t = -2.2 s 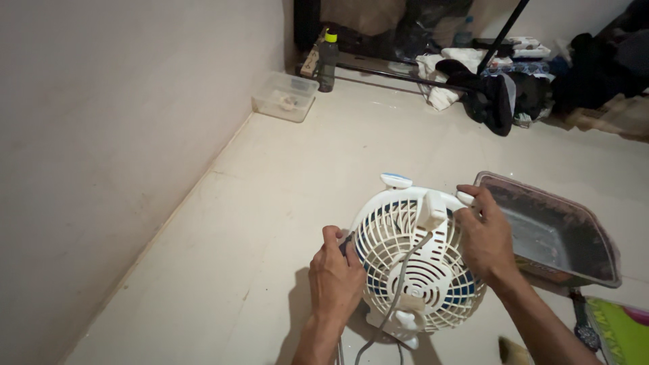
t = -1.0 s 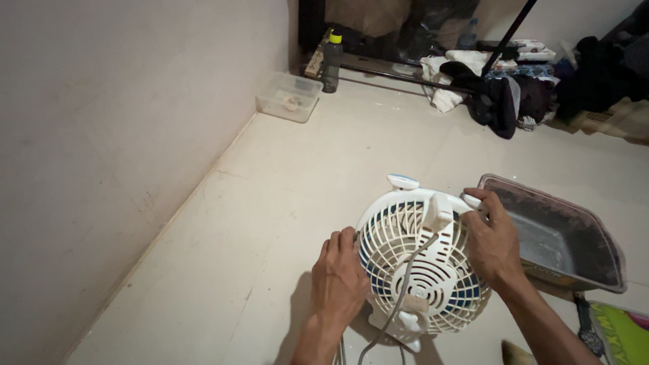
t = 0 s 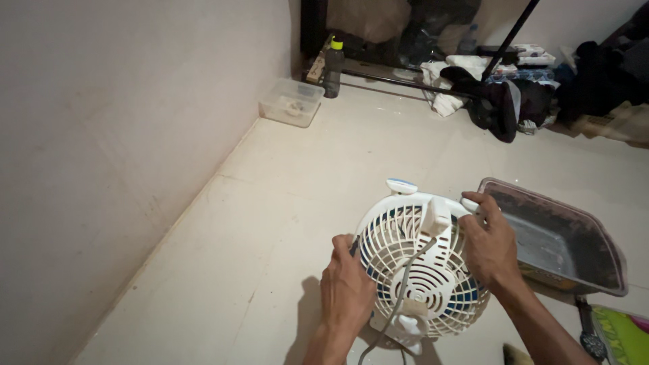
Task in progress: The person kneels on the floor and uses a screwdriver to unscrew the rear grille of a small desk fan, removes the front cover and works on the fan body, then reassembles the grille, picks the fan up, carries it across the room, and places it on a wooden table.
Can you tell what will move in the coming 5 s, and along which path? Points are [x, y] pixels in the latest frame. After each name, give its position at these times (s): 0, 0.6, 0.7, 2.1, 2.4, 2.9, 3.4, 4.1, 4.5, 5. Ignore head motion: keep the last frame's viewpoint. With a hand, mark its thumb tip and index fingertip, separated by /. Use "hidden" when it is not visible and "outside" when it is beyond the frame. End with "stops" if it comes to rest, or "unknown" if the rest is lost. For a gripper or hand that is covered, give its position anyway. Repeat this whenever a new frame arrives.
small white and blue desk fan: [422, 267] [419, 268] [418, 268] [430, 263] [437, 257] [439, 258] [426, 260] [378, 268] [340, 266] [314, 265]
black-handled screwdriver: [354, 246] hidden hidden [354, 254] [355, 250] [336, 258] [307, 301] hidden hidden hidden
paintbrush with orange-tipped handle: [519, 358] [519, 358] [519, 358] [519, 358] [519, 358] [519, 358] [519, 358] [519, 358] [519, 358] [460, 356]
left hand: [364, 257]/[358, 241] [357, 259]/[351, 244] [356, 266]/[352, 250] [359, 260]/[352, 258] [364, 253]/[355, 250] [341, 261]/[334, 258] [312, 313]/[303, 303] [398, 225]/[368, 182] [327, 237]/[332, 197] [294, 239]/[301, 194]
right hand: [464, 219]/[466, 196] [462, 222]/[464, 198] [460, 222]/[461, 199] [473, 213]/[469, 197] [478, 208]/[470, 193] [481, 207]/[473, 194] [467, 209]/[465, 193] [423, 216]/[413, 195] [461, 224]/[451, 210] outside/[467, 350]

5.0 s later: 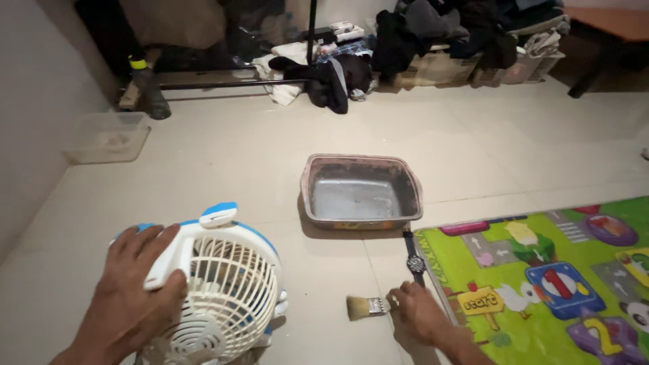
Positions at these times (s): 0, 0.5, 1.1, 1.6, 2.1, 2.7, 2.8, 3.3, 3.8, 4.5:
small white and blue desk fan: [211, 292] [197, 290] [186, 289] [216, 285] [219, 180] [220, 281] [213, 288] [200, 315] [202, 316] [236, 291]
paintbrush with orange-tipped handle: [379, 305] [383, 258] [375, 273] [383, 281] stops
left hand: [178, 276]/[171, 228] [154, 280]/[146, 232] [129, 271]/[116, 240] [162, 273]/[152, 236] [124, 196]/[108, 149] [166, 258]/[153, 228] [162, 266]/[149, 235] [125, 335]/[119, 301] [132, 339]/[118, 322] [217, 262]/[177, 239]
right hand: [403, 309]/[392, 295] [407, 269]/[404, 266] [376, 287]/[373, 277] [251, 320]/[259, 296] [296, 203]/[308, 188] [273, 311]/[276, 298] [272, 318]/[269, 306] [269, 268]/[267, 261] [259, 270]/[260, 269] [204, 213]/[205, 213]

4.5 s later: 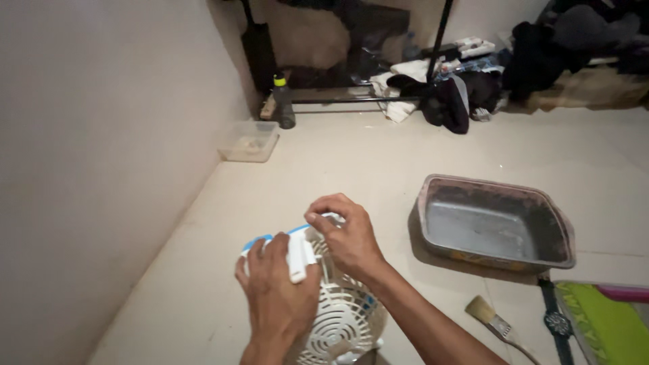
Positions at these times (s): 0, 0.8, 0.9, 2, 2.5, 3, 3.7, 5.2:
small white and blue desk fan: [327, 296] [335, 298] [336, 299] [338, 295] [347, 285] [376, 280] [384, 282] [404, 280]
black-handled screwdriver: [259, 339] [259, 339] [259, 339] [259, 339] [259, 339] hidden hidden [296, 293]
left hand: [313, 264]/[283, 235] [326, 235]/[320, 230] [327, 234]/[323, 229] [301, 222]/[293, 226] [243, 249]/[249, 238] [298, 282]/[297, 277] [321, 280]/[318, 276] [313, 293]/[310, 285]
right hand: [309, 216]/[310, 215] [333, 224]/[334, 228] [333, 225]/[335, 229] [344, 220]/[363, 203] [357, 211]/[373, 199] [385, 201]/[401, 194] [393, 200]/[410, 199] [416, 199]/[432, 202]

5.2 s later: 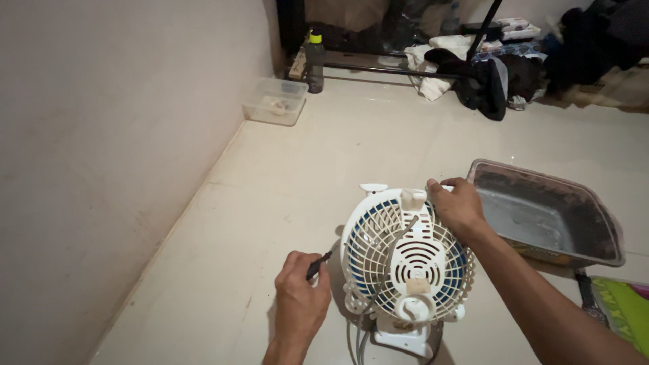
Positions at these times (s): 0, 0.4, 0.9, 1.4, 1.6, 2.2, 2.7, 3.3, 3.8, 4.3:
small white and blue desk fan: [407, 260] [409, 260] [411, 260] [409, 261] [410, 262] [408, 262] [407, 262] [405, 261] [403, 261] [400, 243]
black-handled screwdriver: [317, 265] [328, 264] [334, 260] hidden hidden hidden hidden hidden hidden hidden
left hand: [322, 265]/[320, 257] [333, 266]/[332, 256] [340, 264]/[338, 257] [346, 248]/[340, 235] [345, 250]/[339, 238] [349, 254]/[342, 229] [347, 250]/[341, 234] [346, 249]/[340, 236] [343, 248]/[337, 245] [339, 230]/[333, 232]
right hand: [430, 182]/[443, 187] [435, 182]/[447, 188] [435, 183]/[447, 189] [434, 184]/[446, 191] [435, 185]/[445, 191] [433, 186]/[445, 191] [432, 186]/[444, 190] [431, 186]/[443, 191] [429, 186]/[442, 190] [427, 168]/[442, 172]

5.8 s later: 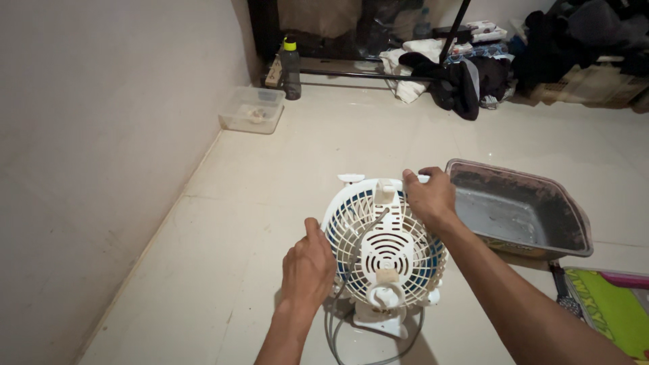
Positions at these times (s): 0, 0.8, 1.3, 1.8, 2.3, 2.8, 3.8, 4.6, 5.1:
black-handled screwdriver: hidden hidden hidden hidden hidden [315, 237] hidden hidden [305, 272]
left hand: [323, 239]/[319, 232] [322, 249]/[321, 228] [319, 256]/[323, 226] [318, 246]/[317, 228] [318, 246]/[316, 235] [313, 244]/[309, 233] [314, 243]/[310, 233] [316, 261]/[321, 228] [301, 272]/[297, 265]

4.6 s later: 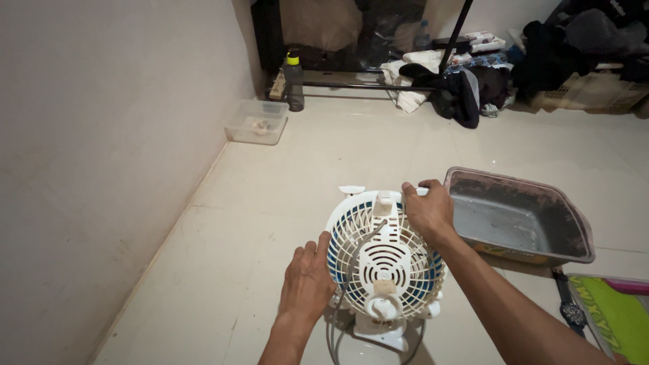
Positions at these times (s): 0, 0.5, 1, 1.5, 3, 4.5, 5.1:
black-handled screwdriver: hidden [310, 281] [329, 311] [332, 311] [313, 261] hidden [294, 259]
left hand: [321, 269]/[325, 237] [305, 280]/[302, 274] [321, 313]/[312, 305] [326, 313]/[318, 308] [307, 263]/[300, 259] [318, 258]/[314, 256] [291, 265]/[285, 261]

